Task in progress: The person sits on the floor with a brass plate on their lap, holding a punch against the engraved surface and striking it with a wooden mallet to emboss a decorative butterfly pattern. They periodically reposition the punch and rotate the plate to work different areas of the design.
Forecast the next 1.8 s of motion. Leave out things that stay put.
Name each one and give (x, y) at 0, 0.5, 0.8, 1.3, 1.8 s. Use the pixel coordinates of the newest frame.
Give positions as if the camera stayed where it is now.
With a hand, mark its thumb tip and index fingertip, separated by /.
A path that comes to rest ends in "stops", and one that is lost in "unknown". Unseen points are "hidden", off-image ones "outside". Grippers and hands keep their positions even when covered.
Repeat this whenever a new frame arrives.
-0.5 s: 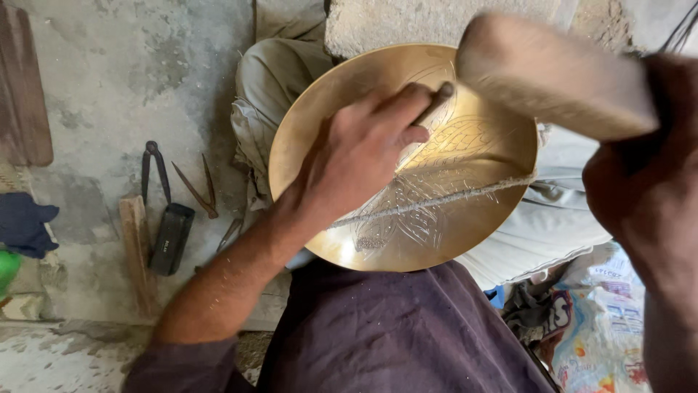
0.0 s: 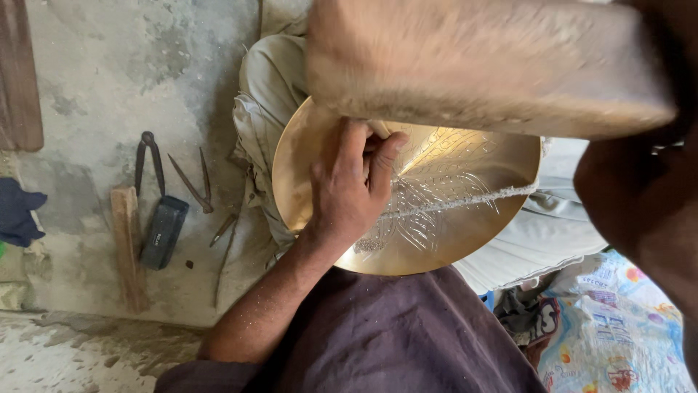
wooden mallet: (502, 68) (495, 84) (550, 64) (583, 166) (585, 271)
metal engraving punch: (426, 119) (417, 121) (412, 122) (394, 131) (226, 244)
left hand: (401, 138)/(381, 134) (408, 140)/(387, 130) (422, 140)/(410, 112) (404, 140)/(398, 122) (251, 246)/(235, 233)
right hand: (621, 90)/(586, 29) (616, 106)/(580, 20) (615, 110)/(608, 46) (609, 197)/(632, 176) (554, 256)/(565, 249)

